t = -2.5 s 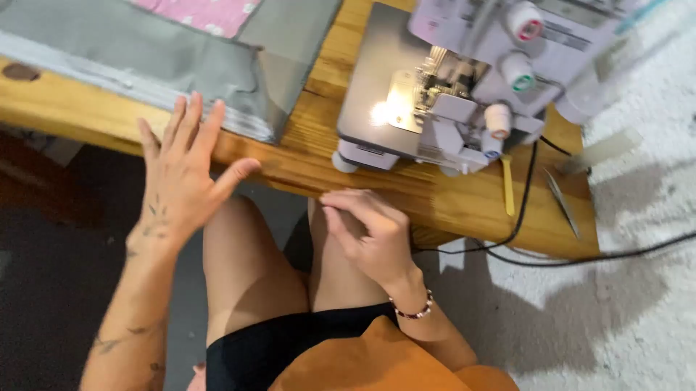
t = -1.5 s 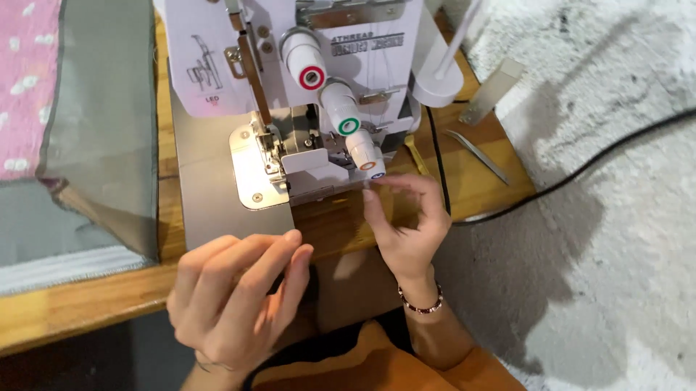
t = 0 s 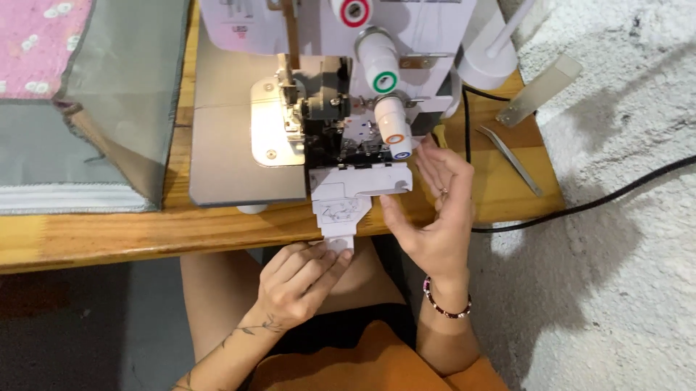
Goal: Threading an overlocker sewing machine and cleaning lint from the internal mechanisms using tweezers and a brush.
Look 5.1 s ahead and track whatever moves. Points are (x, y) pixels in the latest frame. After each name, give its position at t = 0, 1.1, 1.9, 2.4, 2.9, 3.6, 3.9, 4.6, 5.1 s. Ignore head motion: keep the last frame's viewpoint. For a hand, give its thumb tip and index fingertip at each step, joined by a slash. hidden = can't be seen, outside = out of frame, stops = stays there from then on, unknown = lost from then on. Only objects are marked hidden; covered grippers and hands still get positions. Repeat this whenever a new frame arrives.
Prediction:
white hinged looper cover with threading diagram: (350, 195) (345, 177) stops
white hinged machine side cover: hidden hidden (130, 40) (169, 66) stops
left hand: (344, 255)/(348, 255) (115, 136)/(207, 46) (41, 66)/(11, 65) unknown
right hand: (381, 198)/(426, 153) (433, 220)/(448, 193) (430, 207)/(461, 186) (459, 206)/(472, 189) unknown

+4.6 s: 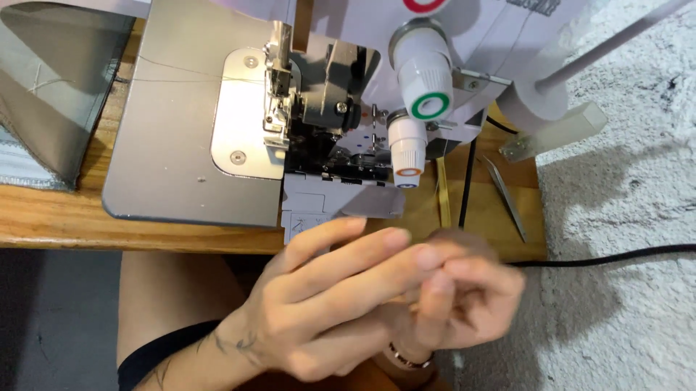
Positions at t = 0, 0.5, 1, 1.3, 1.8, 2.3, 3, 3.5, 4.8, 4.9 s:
left hand: (395, 305)/(385, 319) (414, 316)/(411, 305) (378, 214)/(378, 197) (374, 177)/(383, 167) (365, 165)/(384, 159) (370, 176)/(376, 146) (346, 111)/(240, 180) (322, 105)/(216, 158) (361, 248)/(327, 257) (361, 247)/(323, 274)
right hand: (449, 275)/(454, 265) (433, 123)/(477, 127) (447, 103)/(485, 122) (452, 100)/(486, 127) (446, 106)/(478, 131) (432, 105)/(468, 128) (432, 100)/(460, 139) (438, 104)/(470, 137) (361, 215)/(368, 155) (360, 236)/(364, 176)

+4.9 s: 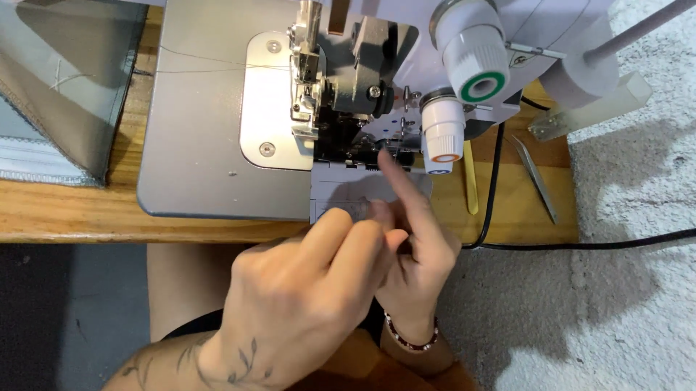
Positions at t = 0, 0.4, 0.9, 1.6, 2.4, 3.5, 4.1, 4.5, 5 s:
curved metal tweezers: (536, 179) (536, 179) (536, 179) (530, 176) hidden (436, 298) (440, 292) (423, 279) (393, 298)
thin grey sewing thread: (384, 206) (374, 201) (395, 184) (384, 195) (373, 246) (361, 283) (355, 239) (369, 293) (366, 292)
left hand: (394, 236)/(354, 264) (372, 219)/(365, 235) (384, 257)/(383, 251) (394, 295)/(406, 296) (382, 270)/(398, 271) outside (365, 312)/(380, 302) (355, 286)/(354, 283) (353, 294)/(361, 288)
right hand: (391, 225)/(391, 160) (389, 207)/(397, 195) (396, 198)/(407, 192) (514, 185)/(533, 174) (382, 317)/(397, 289) (376, 311)/(375, 315) (384, 304)/(385, 311) (438, 294)/(390, 243) (401, 292)/(407, 277)

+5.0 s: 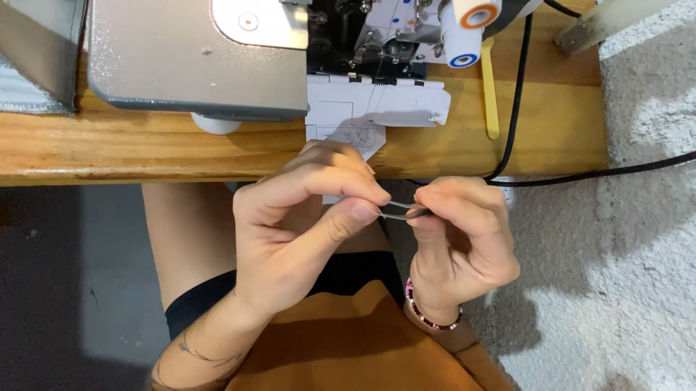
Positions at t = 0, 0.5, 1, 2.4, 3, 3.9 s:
curved metal tweezers: (415, 211) (408, 202) (412, 201) (478, 62) stops
thin grey sewing thread: (383, 210) (360, 181) (366, 184) (369, 99) stops
left hand: (370, 204)/(378, 200) (382, 202)/(353, 165) (353, 188)/(358, 180) (340, 158)/(344, 149) (340, 158)/(342, 151) (339, 160)/(341, 154)
right hand: (423, 211)/(427, 198) (427, 203)/(424, 196) (432, 195)/(428, 195) (491, 60)/(487, 65) stops

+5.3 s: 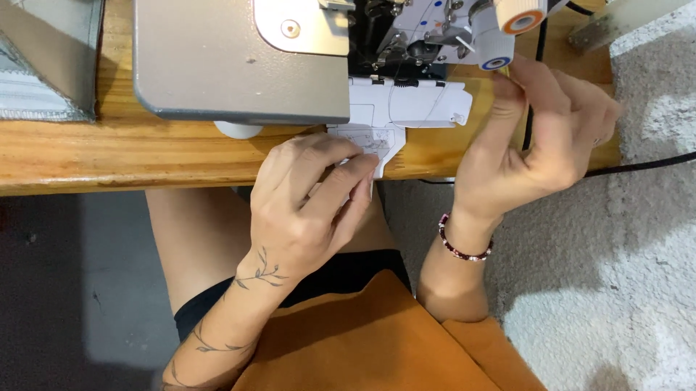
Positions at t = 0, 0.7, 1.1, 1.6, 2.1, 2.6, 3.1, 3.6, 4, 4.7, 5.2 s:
curved metal tweezers: (505, 70) (465, 68) (449, 63) (451, 61) (455, 58) (456, 58) (491, 97) (486, 123) (454, 98) (503, 111) (495, 108)
thin grey sewing thread: (433, 109) (437, 108) (429, 106) (429, 106) (436, 107) (448, 101) (408, 104) (370, 106) (376, 99) (337, 124) (366, 105)
left hand: (363, 166)/(367, 159) (363, 168)/(367, 156) (380, 105)/(368, 99) (391, 50)/(412, 34) (406, 35)/(418, 29) (416, 43)/(417, 38) (399, 71)/(382, 50) (352, 142)/(355, 148) (345, 149)/(345, 149) (292, 164)/(293, 171) (181, 168)/(199, 172)
right hand: (513, 75)/(509, 68) (478, 78)/(482, 75) (461, 77)/(468, 72) (469, 75)/(478, 67) (471, 73)/(482, 60) (471, 72)/(482, 61) (484, 96)/(494, 86) (480, 127)/(491, 117) (445, 91)/(458, 82) (500, 110)/(499, 106) (483, 108)/(488, 97)

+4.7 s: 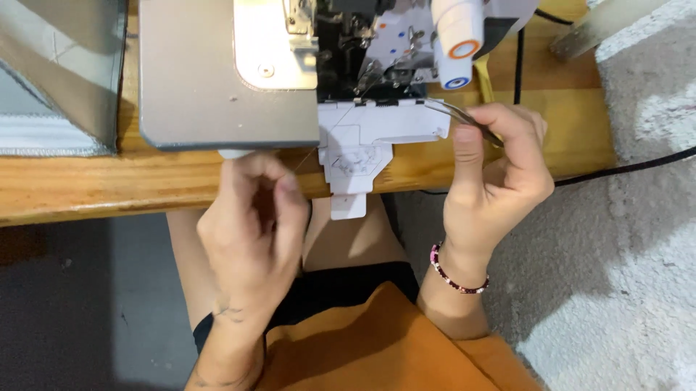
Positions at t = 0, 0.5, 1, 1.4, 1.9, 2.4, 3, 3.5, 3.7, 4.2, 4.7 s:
curved metal tweezers: (470, 121) (458, 119) (439, 129) (435, 130) (437, 135) (477, 100) (458, 109) (459, 137) stops
thin grey sewing thread: (321, 141) (344, 123) (316, 150) (335, 135) (344, 112) hidden hidden hidden hidden hidden hidden
left hand: (282, 179)/(283, 185) (182, 187)/(198, 190) (195, 193)/(204, 193) (291, 180)/(282, 178) (324, 196)/(292, 161) (300, 142)/(294, 140) (309, 176)/(307, 184) (353, 195)/(347, 192) (345, 165)/(344, 138) (362, 118)/(365, 70) (347, 101)/(347, 72)
right hand: (467, 120)/(469, 115) (448, 119)/(456, 109) (431, 127)/(439, 119) (429, 130)/(436, 121) (433, 138)/(441, 127) (469, 120)/(486, 109) (463, 113)/(478, 106) (364, 127)/(377, 107) (364, 115)/(366, 98) (364, 108)/(357, 95) (361, 103)/(357, 85)

